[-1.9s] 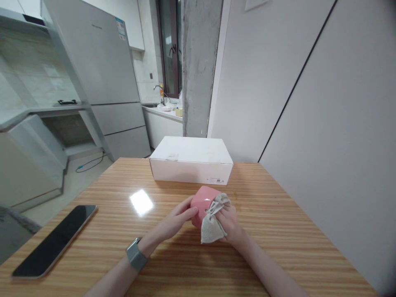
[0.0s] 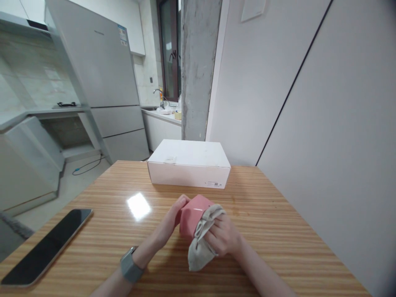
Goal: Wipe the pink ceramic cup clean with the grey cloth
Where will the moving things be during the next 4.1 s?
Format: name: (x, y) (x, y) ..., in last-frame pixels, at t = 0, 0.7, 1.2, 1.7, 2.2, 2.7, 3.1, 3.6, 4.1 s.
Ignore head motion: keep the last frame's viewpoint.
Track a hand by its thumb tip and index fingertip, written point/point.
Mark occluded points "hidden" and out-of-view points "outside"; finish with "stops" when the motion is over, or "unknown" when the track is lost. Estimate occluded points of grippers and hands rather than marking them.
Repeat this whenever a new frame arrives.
pink ceramic cup: (195, 214) (198, 215) (202, 209) (196, 218) (200, 209) (195, 218) (192, 207) (193, 217) (192, 207)
grey cloth: (203, 239) (206, 236) (212, 229) (202, 241) (209, 230) (203, 238) (209, 212) (211, 191) (213, 198)
left hand: (189, 200)/(199, 206) (193, 203)/(204, 203) (196, 213)/(205, 205) (193, 203)/(201, 209) (195, 210)/(201, 200) (194, 205)/(201, 206) (192, 198)/(198, 200) (180, 192)/(196, 198) (183, 192)/(195, 194)
right hand: (204, 238)/(198, 234) (206, 235)/(197, 229) (210, 234)/(203, 224) (203, 237)/(196, 234) (209, 240)/(198, 220) (201, 239)/(192, 231) (206, 221)/(202, 206) (209, 196)/(201, 198) (208, 197)/(206, 193)

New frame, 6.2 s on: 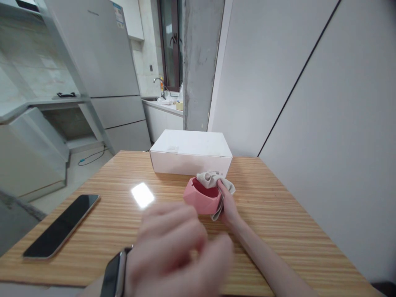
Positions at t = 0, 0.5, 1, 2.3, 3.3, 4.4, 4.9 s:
pink ceramic cup: (202, 196) (200, 199) (199, 199) (200, 205) (199, 191) (198, 188) (224, 193)
grey cloth: (218, 184) (217, 182) (213, 184) (215, 181) (216, 196) (223, 195) (276, 246)
left hand: (180, 215)/(183, 202) (190, 178)/(202, 183) (190, 181)/(201, 185) (190, 183)/(202, 188) (196, 198)/(192, 174) (203, 199)/(188, 172) (229, 201)/(216, 175)
right hand: (218, 179)/(212, 177) (216, 184)/(214, 178) (211, 193)/(211, 183) (217, 186)/(211, 181) (215, 178)/(205, 179) (226, 184)/(216, 183) (280, 233)/(283, 206)

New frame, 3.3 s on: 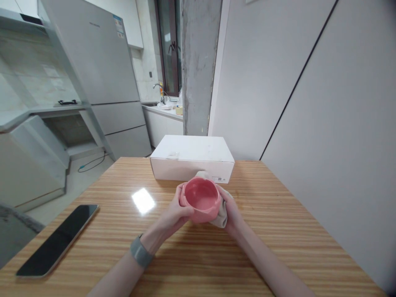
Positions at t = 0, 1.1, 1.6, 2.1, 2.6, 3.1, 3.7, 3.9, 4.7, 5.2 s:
pink ceramic cup: (200, 200) (200, 197) (227, 201) (260, 200) (261, 201) (258, 200) stops
grey cloth: (219, 206) (226, 205) (284, 258) (297, 262) (304, 267) stops
left hand: (198, 208)/(193, 182) (206, 208)/(189, 181) (232, 210)/(218, 183) (277, 213)/(254, 184) (275, 227)/(260, 193) (189, 246)/(188, 260) (189, 249)/(188, 263) (189, 249)/(188, 262) (189, 249)/(188, 263) (192, 245)/(191, 256)
right hand: (217, 185)/(207, 187) (228, 192)/(218, 191) (288, 244)/(289, 213) (297, 245)/(298, 212) (306, 231)/(302, 222) (209, 252)/(209, 264) (209, 256)/(210, 269) stops

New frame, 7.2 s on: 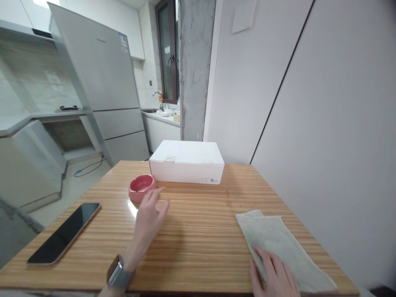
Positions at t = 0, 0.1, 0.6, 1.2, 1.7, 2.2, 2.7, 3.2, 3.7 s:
grey cloth: (278, 247) (278, 247) (180, 252) (113, 238) (115, 243) stops
left hand: (168, 198)/(166, 188) (189, 218)/(192, 216) (166, 242)/(170, 227) (137, 236)/(137, 223) (183, 246)/(183, 255) stops
right hand: (253, 262)/(256, 249) (260, 259)/(259, 247) unknown

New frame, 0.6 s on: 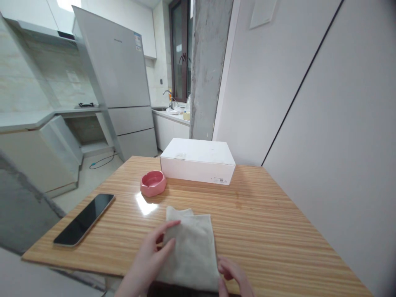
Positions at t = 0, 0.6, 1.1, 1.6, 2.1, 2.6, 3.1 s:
grey cloth: (190, 249) (126, 230) (127, 234) stops
left hand: (176, 239)/(180, 225) (148, 230)/(148, 217) (191, 244)/(192, 253) stops

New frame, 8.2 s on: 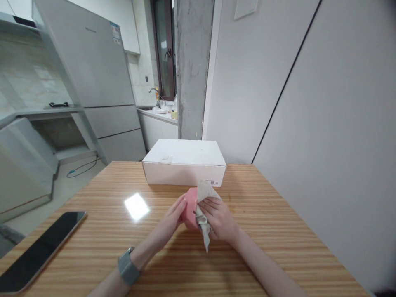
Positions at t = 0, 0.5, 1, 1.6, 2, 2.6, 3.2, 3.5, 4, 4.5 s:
pink ceramic cup: (192, 208) (180, 231) (194, 208) (190, 211) (193, 208) (192, 209) (182, 223) (191, 210) (181, 224) (184, 216)
grey cloth: (205, 213) (194, 229) (207, 211) (203, 216) (206, 215) (205, 211) (197, 227) (204, 216) (196, 225) (199, 222)
left hand: (189, 201)/(194, 194) (186, 200)/(192, 197) (188, 205)/(196, 194) (189, 203)/(196, 200) (190, 202)/(201, 200) (188, 201)/(197, 200) (185, 199)/(189, 196) (187, 201)/(195, 200) stops
right hand: (203, 225)/(193, 209) (193, 241)/(183, 230) (201, 224)/(193, 208) (195, 229)/(190, 218) (202, 226)/(194, 213) (200, 224)/(191, 212) (192, 234)/(185, 230) (198, 229)/(191, 217) (193, 233)/(185, 227) (196, 232)/(188, 222)

